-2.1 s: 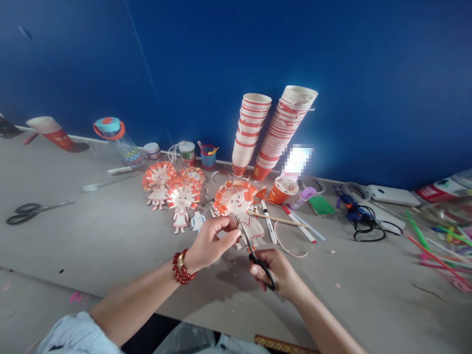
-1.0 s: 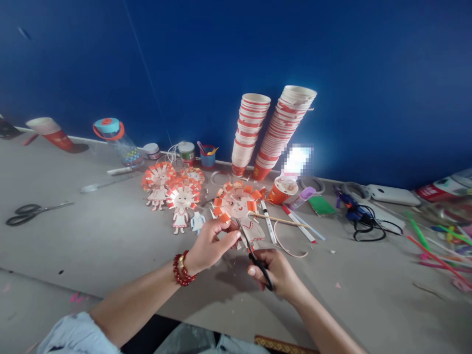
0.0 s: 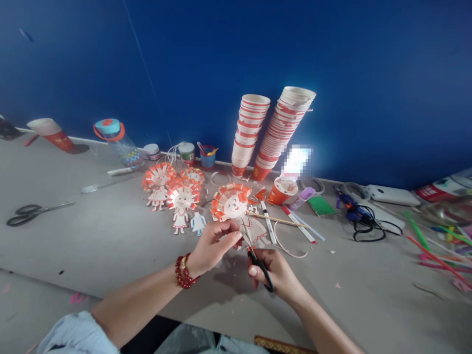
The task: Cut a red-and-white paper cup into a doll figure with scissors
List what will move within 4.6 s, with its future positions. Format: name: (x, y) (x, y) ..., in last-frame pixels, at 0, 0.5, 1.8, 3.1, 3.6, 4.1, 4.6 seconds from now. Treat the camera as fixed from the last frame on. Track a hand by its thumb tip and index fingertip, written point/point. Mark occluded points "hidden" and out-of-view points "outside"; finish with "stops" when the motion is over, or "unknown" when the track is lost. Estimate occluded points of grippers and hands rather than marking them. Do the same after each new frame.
red-and-white paper cup doll: (237, 210) (233, 212) (203, 180) (242, 231) (233, 222) (218, 212) (230, 220)
black-handled scissors: (253, 256) (253, 258) (263, 247) (278, 246) (276, 242) (259, 255) (257, 261)
left hand: (242, 233)/(240, 242) (241, 234)/(241, 244) (206, 185)/(218, 185) (237, 231)/(244, 230) (239, 225)/(239, 223) (224, 213)/(224, 217) (236, 225)/(234, 225)
right hand: (248, 268)/(251, 274) (250, 275)/(253, 279) (257, 256)/(255, 261) (260, 255)/(265, 255) (263, 252)/(262, 252) (260, 274)/(247, 267) (255, 276)/(247, 278)

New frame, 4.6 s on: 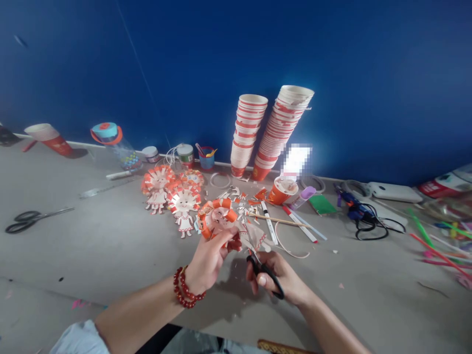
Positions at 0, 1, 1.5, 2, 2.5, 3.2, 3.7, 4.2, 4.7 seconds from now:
black-handled scissors: (258, 264) (258, 263) (257, 262) (257, 260) (258, 260) (257, 260) (257, 259) (258, 259) (275, 252)
left hand: (236, 227)/(234, 227) (235, 226)/(239, 224) (235, 227)/(240, 225) (235, 226)/(240, 225) (235, 226)/(240, 224) (233, 226)/(240, 228) (235, 226)/(239, 230) (234, 226)/(236, 227) (225, 218)/(229, 225)
right hand: (257, 279)/(249, 281) (254, 278)/(252, 278) (253, 275)/(254, 279) (254, 272)/(258, 280) (255, 272)/(260, 279) (255, 271)/(262, 278) (256, 271)/(260, 277) (254, 271)/(257, 275) (263, 259)/(261, 257)

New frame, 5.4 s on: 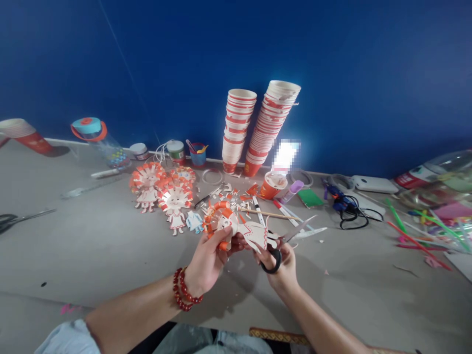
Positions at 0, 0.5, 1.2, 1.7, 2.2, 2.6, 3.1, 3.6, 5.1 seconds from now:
red-and-white paper cup doll: (235, 228) (242, 234) (242, 240) (239, 253) (241, 254) (237, 250) (235, 251) (240, 250) (243, 245)
black-handled scissors: (280, 244) (288, 241) (289, 236) (271, 237) (273, 236) (277, 231) (266, 237) (275, 236) (295, 230)
left hand: (231, 227)/(236, 234) (237, 234)/(238, 244) (233, 234)/(233, 216) (245, 251)/(246, 253) (247, 247)/(254, 252) (242, 243)/(248, 247) (241, 241)/(243, 248) (243, 241)/(241, 247) (232, 228)/(242, 228)
right hand: (255, 249)/(260, 254) (264, 243)/(265, 249) (268, 243)/(268, 248) (255, 247)/(255, 246) (255, 247)/(254, 245) (259, 238)/(259, 239) (250, 247)/(253, 249) (254, 244)/(257, 245) (272, 231)/(273, 236)

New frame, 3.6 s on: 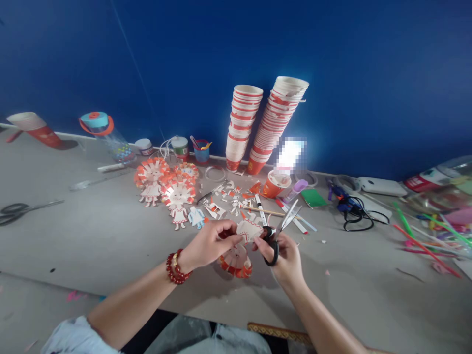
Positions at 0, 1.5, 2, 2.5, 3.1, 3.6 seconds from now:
red-and-white paper cup doll: (240, 246) (244, 241) (226, 241) (206, 225) (210, 214) (210, 211)
black-handled scissors: (276, 234) (297, 228) (278, 238) (251, 247) (256, 252) (260, 265)
left hand: (244, 238)/(242, 243) (233, 224)/(243, 225) (244, 244)/(249, 236) (234, 224)/(237, 233) (227, 228)/(230, 234) (222, 225)/(224, 245)
right hand: (254, 240)/(258, 242) (273, 228)/(274, 234) (257, 239)/(259, 244) (247, 261)/(240, 260) (255, 267)/(255, 276) (260, 281)/(271, 295)

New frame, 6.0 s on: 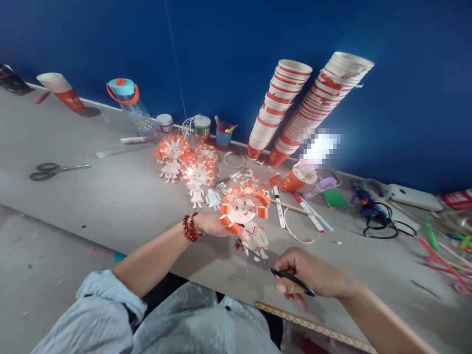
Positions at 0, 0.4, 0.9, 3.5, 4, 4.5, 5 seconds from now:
red-and-white paper cup doll: (246, 218) (247, 221) (248, 223) (242, 223) (240, 222) (236, 209) (239, 212)
black-handled scissors: (274, 270) (274, 271) (273, 269) (286, 224) stops
left hand: (251, 240)/(253, 240) (250, 243)/(250, 245) (250, 246)/(240, 247) unknown
right hand: (273, 289)/(292, 294) (272, 289)/(294, 290) (271, 289)/(298, 276) (268, 222)/(265, 225) stops

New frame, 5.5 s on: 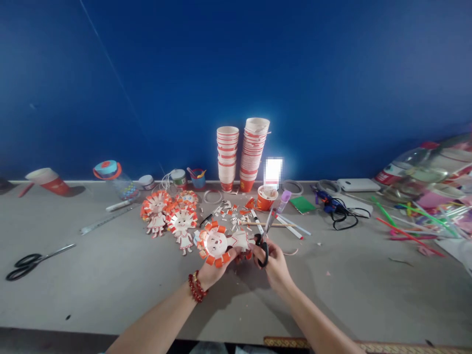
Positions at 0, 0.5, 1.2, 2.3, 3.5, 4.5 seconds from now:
red-and-white paper cup doll: (223, 243) (222, 239) (224, 233) (220, 231) hidden (217, 241)
black-handled scissors: (264, 239) (266, 243) (263, 243) (255, 269) (254, 270) (249, 265)
left hand: (240, 247)/(242, 257) (235, 248)/(240, 256) (233, 242)/(236, 257) (231, 241)/(232, 256) unknown
right hand: (248, 243)/(250, 246) (250, 247)/(253, 246) (250, 246)/(253, 249) (250, 281)/(255, 292) (248, 281)/(251, 292) (244, 274)/(247, 287)

